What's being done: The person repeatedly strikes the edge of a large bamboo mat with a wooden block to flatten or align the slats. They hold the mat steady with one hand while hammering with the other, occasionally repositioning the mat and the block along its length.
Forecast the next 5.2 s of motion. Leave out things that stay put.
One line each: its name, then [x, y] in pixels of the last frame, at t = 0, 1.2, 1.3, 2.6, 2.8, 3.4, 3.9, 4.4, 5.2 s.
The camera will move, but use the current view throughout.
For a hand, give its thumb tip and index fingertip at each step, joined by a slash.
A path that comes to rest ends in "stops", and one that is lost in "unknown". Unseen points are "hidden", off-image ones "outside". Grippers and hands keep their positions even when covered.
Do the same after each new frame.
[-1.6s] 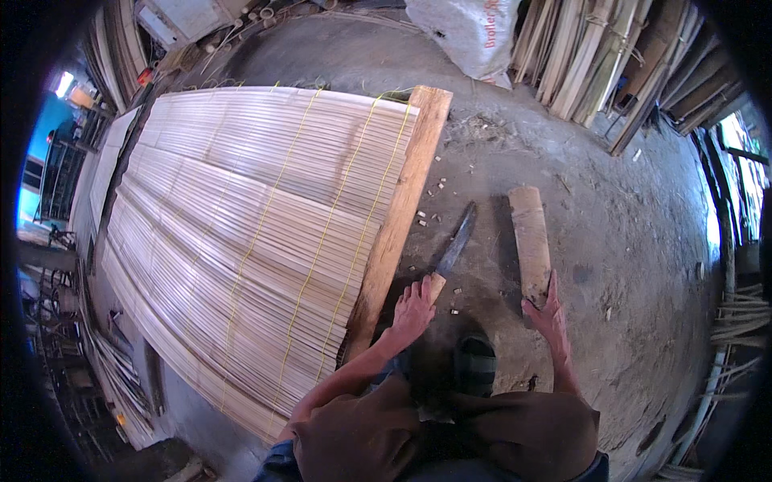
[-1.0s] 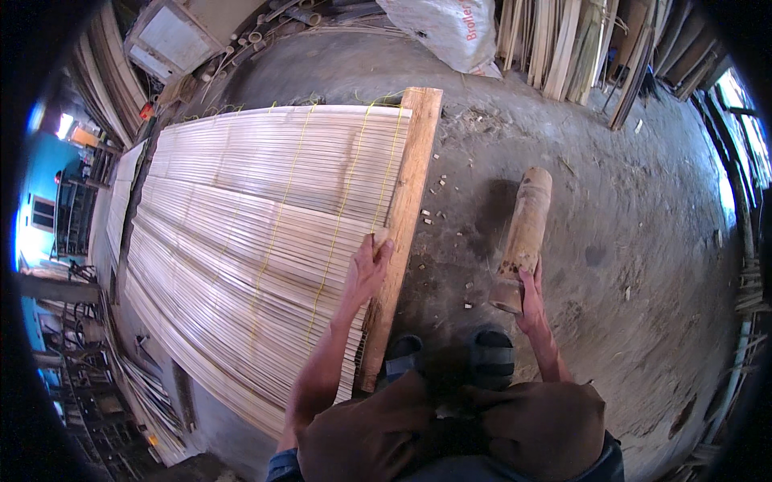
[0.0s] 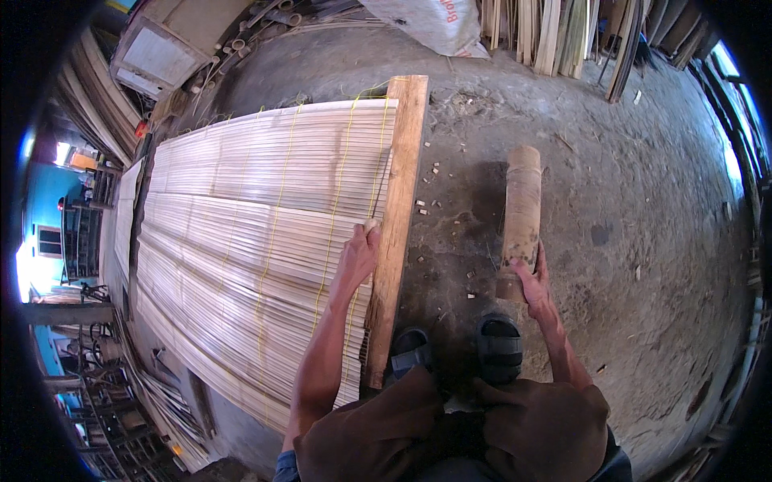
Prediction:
thick bamboo block mallet: [521, 217] [462, 200] [462, 201] [462, 39] [421, 121] [466, 209] [455, 164] [419, 170] [421, 122]
large knife with wooden handle: [375, 207] [381, 210] [380, 210] [376, 225] [381, 223] [382, 219] [374, 224] [370, 230] [373, 236]
left hand: [377, 229]/[366, 233] [383, 234]/[369, 236] [382, 233]/[369, 236] [368, 260]/[369, 244] [372, 254]/[371, 238] [384, 245]/[373, 247] [371, 260]/[369, 249] [376, 274]/[370, 252] [377, 254]/[368, 262]
right hand: [515, 260]/[535, 238] [469, 251]/[489, 209] [470, 252]/[489, 210] [438, 126]/[498, 47] [442, 193]/[473, 129] [473, 258]/[487, 219] [469, 231]/[492, 182] [451, 225]/[456, 178] [445, 207]/[462, 152]

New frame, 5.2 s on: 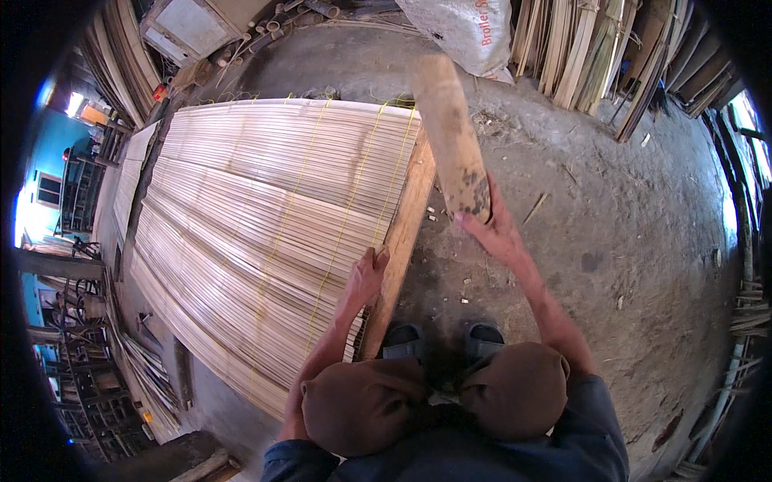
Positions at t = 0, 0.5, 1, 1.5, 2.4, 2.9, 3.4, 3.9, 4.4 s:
thick bamboo block mallet: [452, 139] [474, 157] [561, 43] [435, 171] [630, 66] [433, 193] [442, 202] [478, 128] [442, 213]
large knife with wooden handle: [386, 234] [387, 228] [387, 234] [388, 236] [385, 243] [390, 244] [382, 254] stops
left hand: [388, 250]/[377, 257] [385, 247]/[375, 254] [382, 255]/[373, 259] [388, 261]/[377, 261] [384, 268]/[374, 266] [389, 257]/[378, 258] [381, 277]/[370, 277] [380, 287]/[377, 277] [385, 278]/[372, 281]
right hand: [462, 218]/[483, 171] [473, 229]/[498, 185] [497, 89]/[587, 35] [459, 232]/[474, 182] [577, 105]/[686, 77] [451, 244]/[464, 196] [452, 255]/[473, 210] [453, 226]/[488, 166] [455, 269]/[472, 221]

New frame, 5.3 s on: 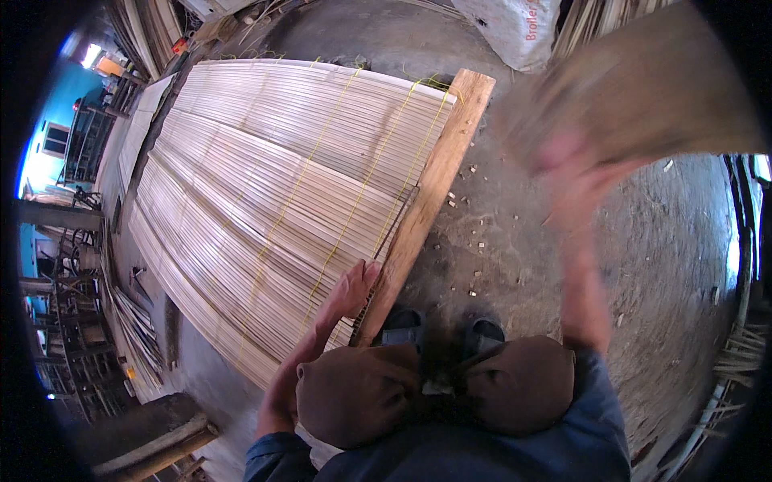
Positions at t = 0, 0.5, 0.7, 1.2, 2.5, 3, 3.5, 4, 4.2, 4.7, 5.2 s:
thick bamboo block mallet: [639, 96] [443, 211] [444, 211] [441, 210] [632, 123] [451, 212] [454, 222] [620, 146] [418, 225] [441, 232] [445, 210]
large knife with wooden handle: [384, 247] [372, 242] [374, 243] [367, 240] [376, 256] [373, 254] [375, 262] [370, 272] [360, 269] [375, 267] [370, 274]
left hand: [374, 266]/[364, 274] [368, 264]/[355, 267] [374, 270]/[360, 268] [365, 268]/[355, 264] [371, 278]/[360, 284] [368, 280]/[354, 277] [372, 288]/[360, 288] [359, 299]/[359, 292] [363, 298]/[354, 291] [370, 294]/[355, 290] [357, 310]/[354, 299]
right hand: [506, 180]/[583, 135] [456, 268]/[474, 219] [454, 270]/[473, 224] [451, 270]/[473, 226] [511, 196]/[549, 159] [458, 273]/[480, 228] [460, 279]/[482, 237] [486, 236]/[551, 173] [445, 285]/[458, 235] [452, 285]/[471, 240] [455, 276]/[482, 224]

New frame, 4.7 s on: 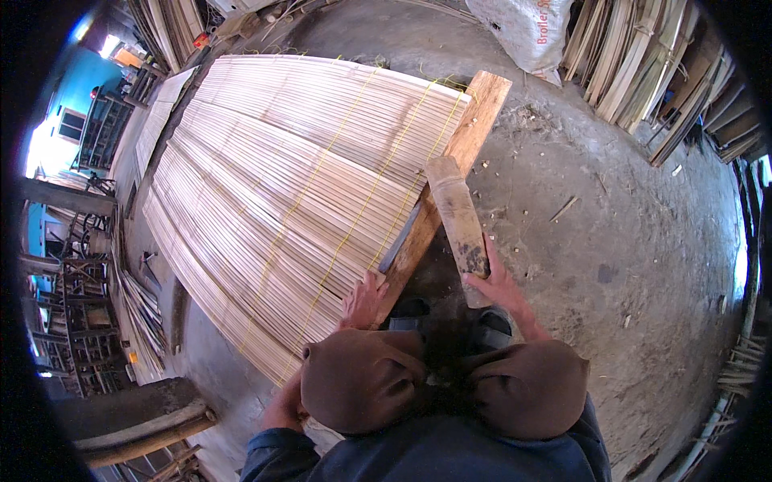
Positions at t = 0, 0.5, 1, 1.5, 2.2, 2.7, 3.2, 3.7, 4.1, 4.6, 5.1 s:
thick bamboo block mallet: [458, 223] [464, 200] [438, 228] [450, 221] [460, 108] [438, 231] [446, 221] [451, 227] [454, 146] [428, 223] [443, 223]
large knife with wooden handle: [391, 255] [386, 262] [384, 270] [380, 265] [372, 275] [377, 284] [375, 282] [375, 283] [363, 288] [369, 285] [373, 289]
left hand: [384, 282]/[369, 277] [370, 297]/[368, 286] [367, 298]/[363, 282] [370, 296]/[361, 293] [373, 312]/[366, 299] [367, 302]/[357, 301] [367, 308]/[355, 307] [364, 307]/[359, 309] [354, 315]/[348, 317] [365, 319]/[351, 313] [359, 317]/[357, 324]
right hand: [466, 276]/[487, 233] [470, 265]/[498, 215] [459, 282]/[475, 231] [461, 279]/[480, 232] [469, 219]/[514, 145] [450, 284]/[465, 232] [455, 280]/[476, 229] [461, 283]/[484, 235] [462, 253]/[502, 194] [455, 288]/[470, 236] [457, 278]/[474, 233]

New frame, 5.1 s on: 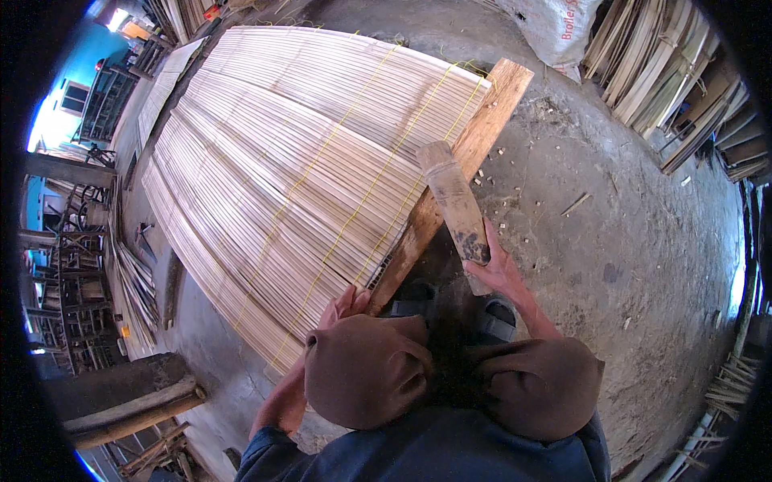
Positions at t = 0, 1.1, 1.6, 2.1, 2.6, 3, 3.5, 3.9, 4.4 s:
thick bamboo block mallet: [455, 207] [443, 222] [441, 216] [479, 109] [422, 224] [428, 175] [428, 243] [469, 210] [568, 237]
large knife with wooden handle: [378, 270] [378, 269] [372, 277] [368, 278] [370, 278] [367, 287] [369, 285] [356, 295] [388, 258]
left hand: [362, 298]/[358, 306] [361, 308]/[348, 308] [364, 320]/[351, 316] [358, 319]/[347, 321] [363, 308]/[347, 311] [362, 320]/[346, 324] [356, 325]/[344, 323] [347, 327]/[343, 311] [388, 287]/[375, 283]
right hand: [465, 264]/[485, 220] [464, 279]/[475, 225] [466, 278]/[479, 225] [472, 217]/[524, 138] [453, 290]/[464, 235] [459, 259]/[483, 194] [456, 292]/[465, 241] [488, 278]/[507, 227] [560, 295]/[590, 262]

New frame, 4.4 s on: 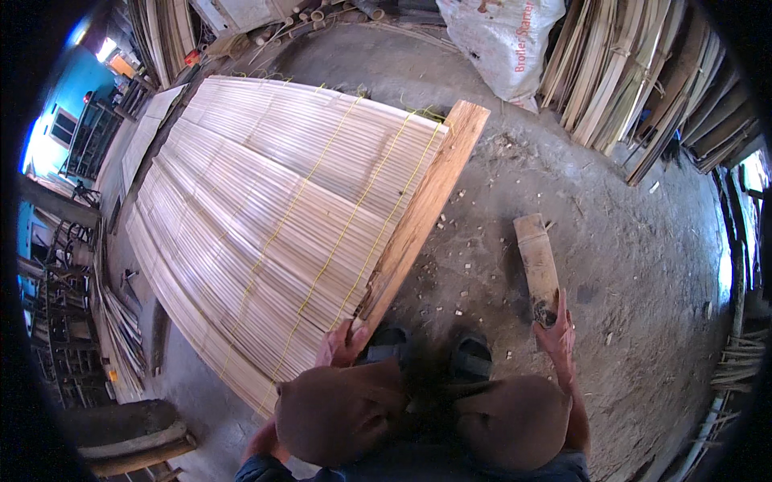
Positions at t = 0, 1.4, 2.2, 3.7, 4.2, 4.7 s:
thick bamboo block mallet: [539, 269] [507, 212] stops
large knife with wooden handle: [362, 306] [470, 294] stops
large bamboo slat mat: [275, 217] [271, 241] [292, 234] [293, 220] [302, 208] [295, 201]
left hand: [365, 333]/[353, 329] [355, 353]/[327, 332] [389, 317]/[386, 287] [373, 321]/[381, 300] [370, 316]/[376, 298] [364, 318]/[367, 295]
right hand: [538, 325]/[565, 289] [382, 272]/[379, 275] [460, 154]/[459, 161] [445, 159]/[445, 154] [433, 156]/[433, 162] [409, 249]/[411, 249]

